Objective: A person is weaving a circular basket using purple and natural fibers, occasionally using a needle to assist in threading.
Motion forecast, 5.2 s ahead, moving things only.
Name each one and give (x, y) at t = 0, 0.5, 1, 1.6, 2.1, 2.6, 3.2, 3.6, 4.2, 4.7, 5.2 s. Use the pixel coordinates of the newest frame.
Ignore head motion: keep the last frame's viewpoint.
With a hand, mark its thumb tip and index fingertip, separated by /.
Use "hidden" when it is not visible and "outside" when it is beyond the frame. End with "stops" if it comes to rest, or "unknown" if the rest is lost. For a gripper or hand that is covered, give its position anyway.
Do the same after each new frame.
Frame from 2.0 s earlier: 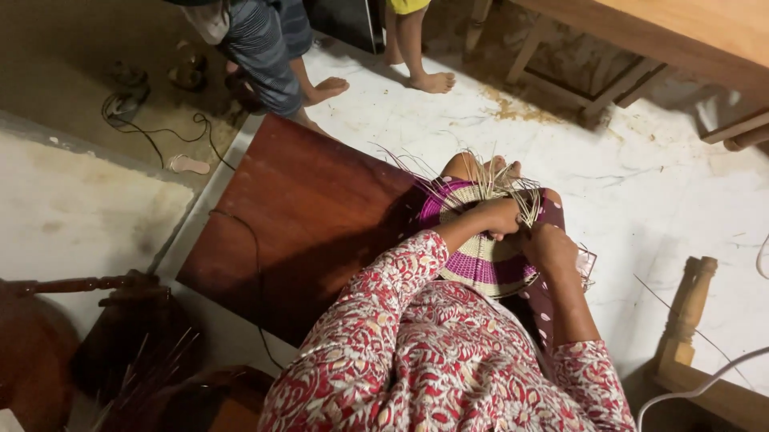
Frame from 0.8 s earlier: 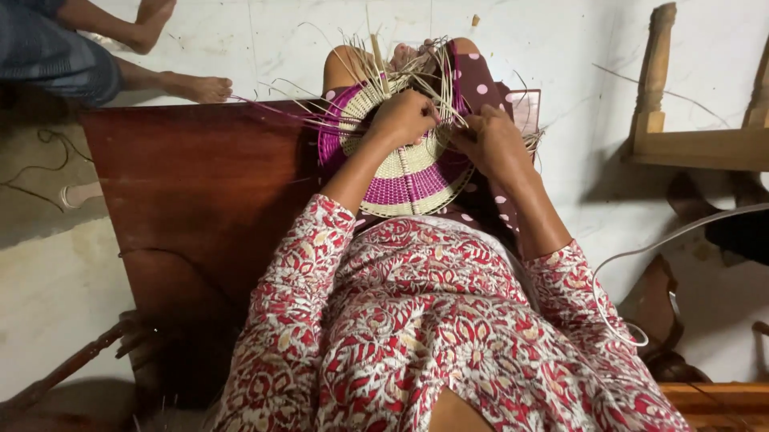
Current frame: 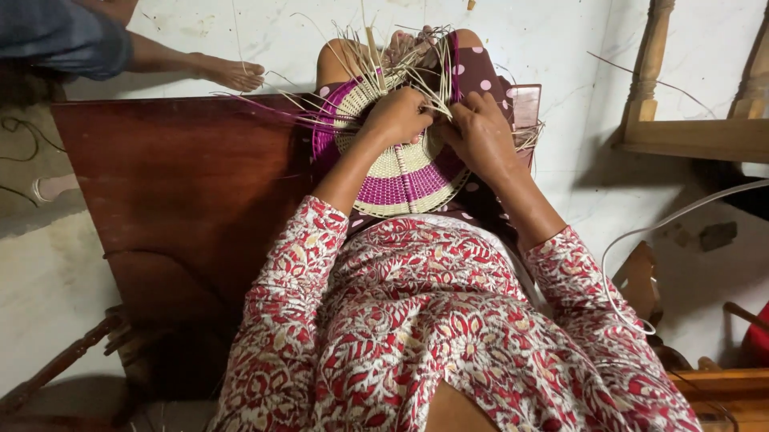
left hand: (432, 120)/(426, 130) (429, 118)/(425, 127) (420, 127)/(428, 111) (427, 122)/(427, 112) (423, 116)/(419, 124) (427, 120)/(425, 121) (431, 117)/(426, 124) (434, 122)/(422, 128) (430, 119)/(427, 118) (428, 116)/(429, 112) (432, 121)/(431, 118)
right hand: (441, 131)/(457, 125) (440, 127)/(445, 127) (438, 92)/(434, 92) (429, 151)/(445, 151) (417, 165)/(433, 162) (444, 107)/(456, 102) (441, 114)/(459, 114) (439, 105)/(449, 110) (438, 100)/(445, 90) (438, 125)/(453, 125) (442, 98)/(450, 109)

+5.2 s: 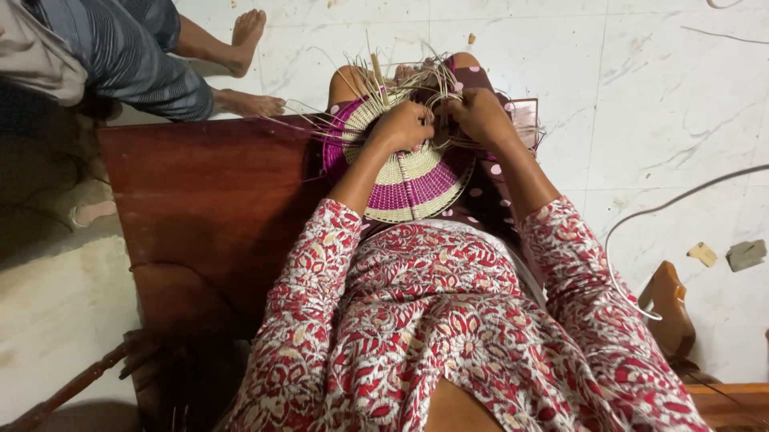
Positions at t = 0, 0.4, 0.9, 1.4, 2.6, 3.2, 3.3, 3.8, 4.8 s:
right hand: (442, 113)/(450, 123) (438, 118)/(449, 116) (443, 151)/(450, 142) (440, 146)/(457, 137) (443, 120)/(458, 121) (443, 120)/(454, 119) (447, 118)/(455, 116) (465, 119)/(475, 110) (487, 116)/(489, 107)

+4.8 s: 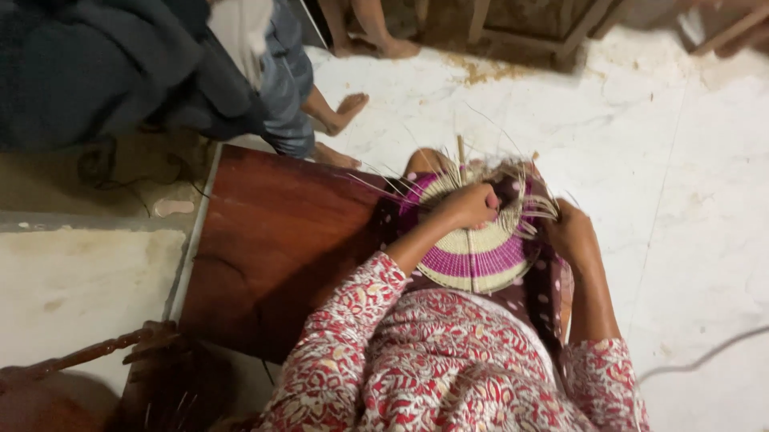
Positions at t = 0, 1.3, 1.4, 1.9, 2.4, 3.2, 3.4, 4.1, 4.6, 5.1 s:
left hand: (498, 219)/(496, 213) (490, 216)/(491, 220) (490, 216)/(491, 217) (509, 226)/(511, 211) (516, 224)/(513, 218) (504, 222)/(501, 225) (503, 221)/(505, 224) (505, 222)/(505, 225) (505, 221)/(503, 226) (508, 221)/(497, 225)
right hand: (541, 219)/(544, 212) (536, 225)/(536, 211) (536, 225)/(537, 214) (538, 228)/(540, 220) (536, 223)/(537, 216) (517, 211)/(524, 209) (524, 222)/(526, 227) (511, 230)/(528, 242) (517, 210)/(523, 220) (512, 210)/(525, 213)

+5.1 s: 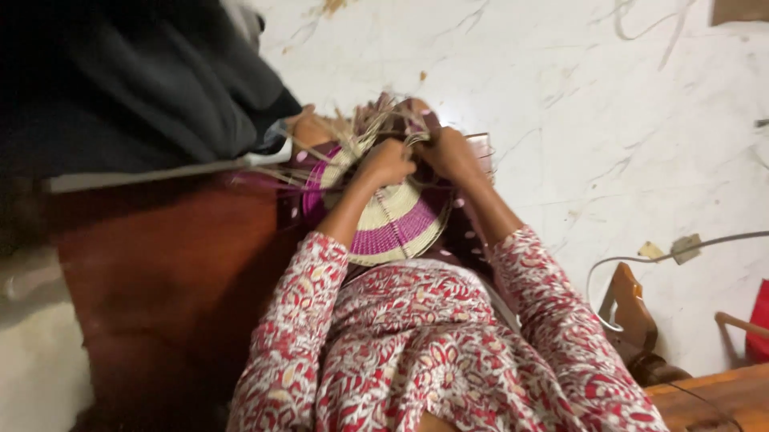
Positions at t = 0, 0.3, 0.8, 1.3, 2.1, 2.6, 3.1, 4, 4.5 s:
right hand: (414, 153)/(428, 150) (422, 180)/(430, 178) (417, 179)/(428, 168) (419, 162)/(429, 143) (415, 148)/(423, 147) (416, 186)/(423, 184) (420, 172)/(433, 159) (431, 161)/(440, 166) (412, 151)/(421, 153)

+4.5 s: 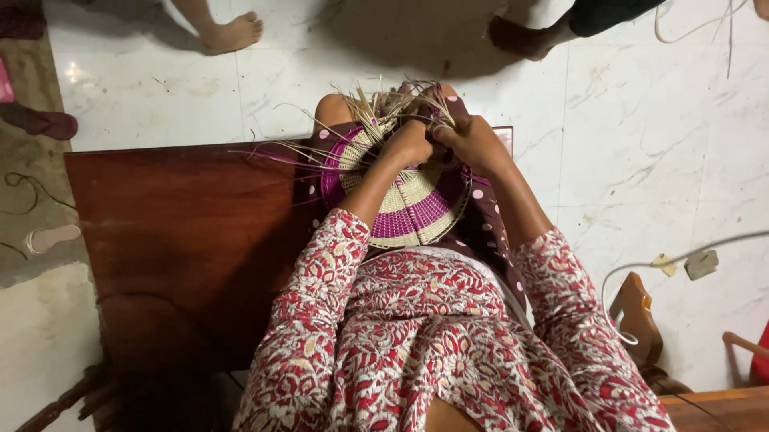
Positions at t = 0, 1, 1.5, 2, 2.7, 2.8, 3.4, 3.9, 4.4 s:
right hand: (436, 137)/(444, 140) (445, 171)/(456, 168) (440, 163)/(455, 154) (442, 160)/(456, 152) (450, 147)/(464, 146) (450, 149)/(464, 147) (450, 155)/(462, 149) (449, 155)/(461, 148) (453, 156)/(467, 154)

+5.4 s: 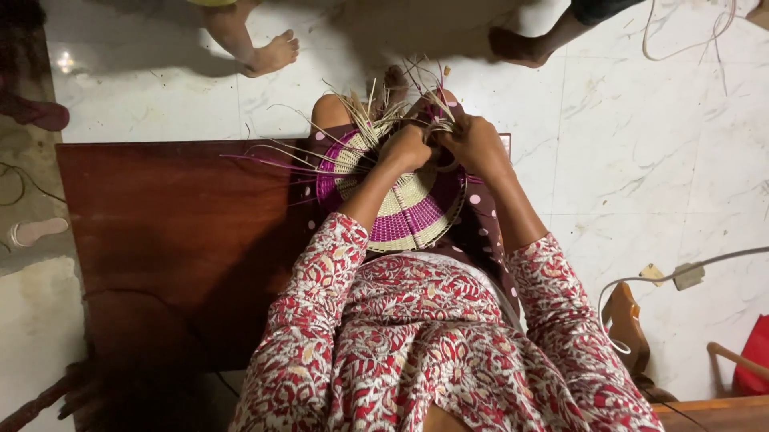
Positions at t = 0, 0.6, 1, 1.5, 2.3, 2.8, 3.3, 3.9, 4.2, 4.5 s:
right hand: (441, 141)/(450, 137) (443, 146)/(455, 148) (443, 147)/(451, 141) (445, 157)/(455, 152) (440, 179)/(451, 175) (439, 177)/(450, 174) (437, 184)/(448, 182) (443, 171)/(452, 168) (439, 177)/(443, 167) (465, 160)/(476, 159)

